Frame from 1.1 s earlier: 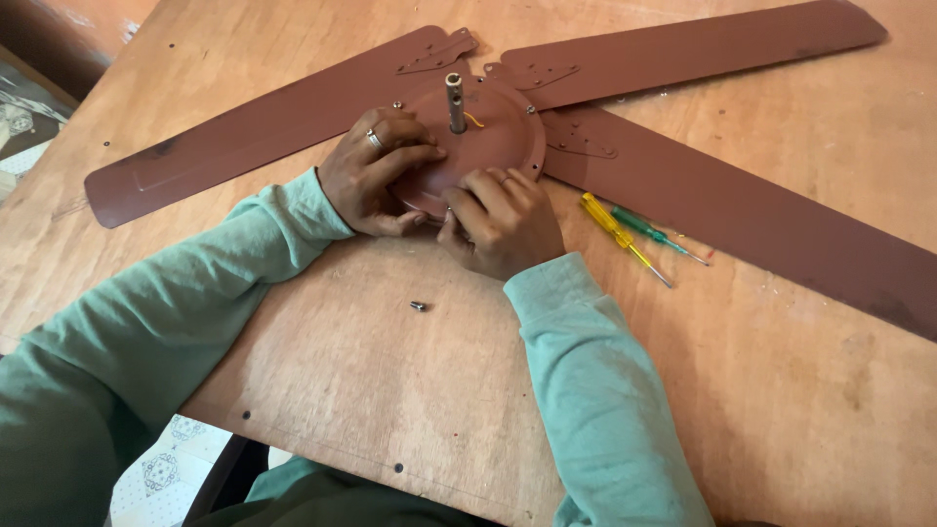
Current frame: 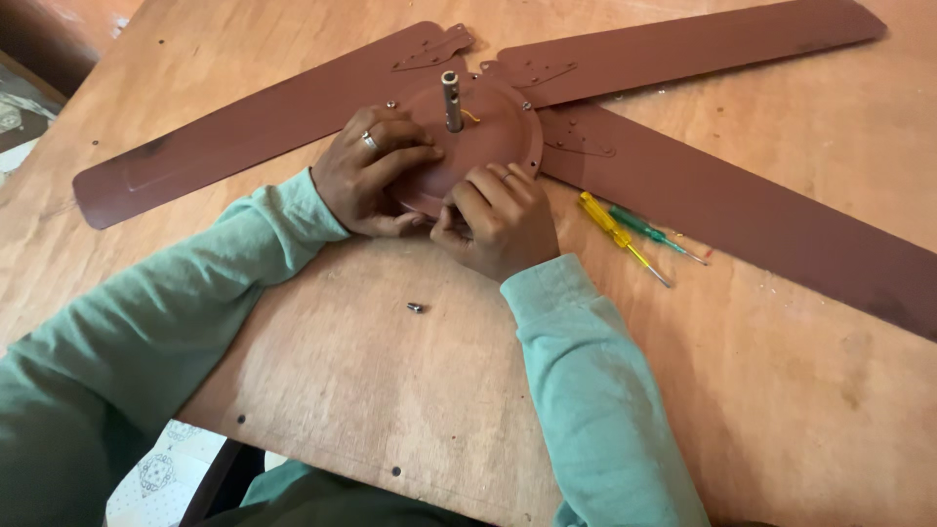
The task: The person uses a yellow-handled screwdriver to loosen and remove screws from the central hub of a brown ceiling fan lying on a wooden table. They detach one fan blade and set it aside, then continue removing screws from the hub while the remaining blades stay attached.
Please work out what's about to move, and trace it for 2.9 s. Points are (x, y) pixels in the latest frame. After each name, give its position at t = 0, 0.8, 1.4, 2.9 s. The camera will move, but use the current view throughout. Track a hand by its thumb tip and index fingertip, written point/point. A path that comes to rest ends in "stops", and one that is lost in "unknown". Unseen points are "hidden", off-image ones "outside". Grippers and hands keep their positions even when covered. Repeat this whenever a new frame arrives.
right hand: (454, 206)/(467, 208) (447, 215)/(453, 192) (456, 213)/(466, 210) (460, 211)/(455, 194)

